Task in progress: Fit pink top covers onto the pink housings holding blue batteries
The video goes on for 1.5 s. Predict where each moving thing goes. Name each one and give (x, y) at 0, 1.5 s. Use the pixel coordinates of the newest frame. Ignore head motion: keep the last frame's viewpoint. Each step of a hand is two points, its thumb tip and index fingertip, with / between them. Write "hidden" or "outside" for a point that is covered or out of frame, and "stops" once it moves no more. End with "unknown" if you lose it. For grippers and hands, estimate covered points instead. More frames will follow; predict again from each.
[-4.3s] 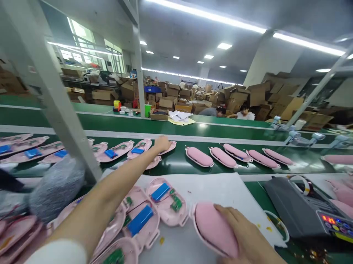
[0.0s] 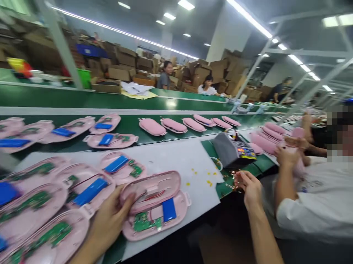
right hand: (234, 168)/(233, 173) (143, 188)/(143, 193)

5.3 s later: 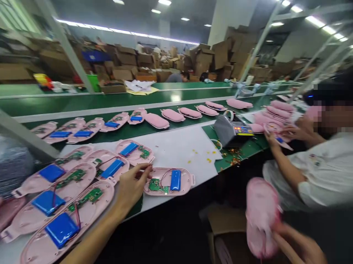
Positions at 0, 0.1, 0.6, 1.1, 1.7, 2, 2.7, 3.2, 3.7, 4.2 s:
pink housing with blue battery: (168, 182) (168, 185) (164, 191) stops
pink top cover: (263, 216) (228, 180) (165, 155) (158, 163) (152, 170) (153, 173) (156, 169) (158, 167) (150, 173) (150, 172)
left hand: (153, 168)/(152, 166) (152, 168)/(152, 166) (144, 182)/(149, 180) (138, 177)/(142, 173) (143, 177)/(147, 176) (146, 174)/(136, 175) unknown
right hand: (251, 218)/(250, 208) (238, 197)/(235, 192) (162, 170)/(173, 161) (145, 182)/(158, 165) (150, 158)/(149, 161) (150, 165)/(151, 163) (245, 138)/(240, 144) (176, 153)/(177, 157) (147, 168)/(148, 172) (148, 164)/(147, 166)

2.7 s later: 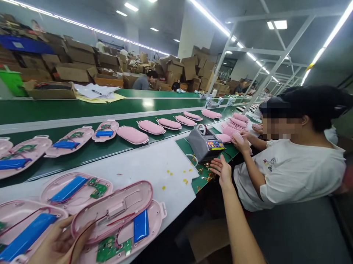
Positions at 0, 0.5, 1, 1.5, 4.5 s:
pink top cover: (116, 222) (119, 217) (107, 229) (106, 230) hidden
pink housing with blue battery: (105, 131) (105, 131) (105, 131) (105, 131) (137, 228)
right hand: (219, 154)/(215, 159) (146, 194)/(148, 197) (101, 223)/(104, 227) (103, 217)/(102, 220) unknown

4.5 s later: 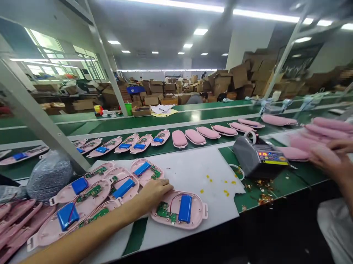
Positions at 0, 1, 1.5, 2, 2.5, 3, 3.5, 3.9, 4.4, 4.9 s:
pink housing with blue battery: (178, 210) (167, 217) stops
pink top cover: hidden (166, 196) (165, 192) (164, 193) (163, 194) (163, 197) (163, 203) (164, 200) hidden hidden
left hand: (172, 188)/(173, 191) (158, 191)/(152, 192) (160, 190)/(163, 189) unknown

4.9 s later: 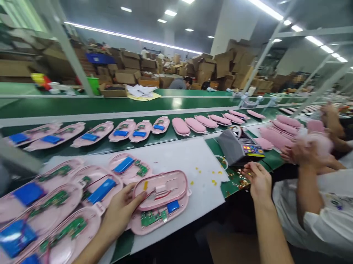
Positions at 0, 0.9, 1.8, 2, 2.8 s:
pink housing with blue battery: (160, 215) (160, 215) (151, 220) (155, 188) (162, 125)
pink top cover: hidden (154, 198) (152, 209) (155, 180) (162, 121)
pink housing with blue battery: (161, 125) (161, 125) (161, 125) (161, 123) (174, 158)
right hand: (244, 160)/(244, 163) (150, 190)/(156, 187) (163, 217)/(153, 189) unknown

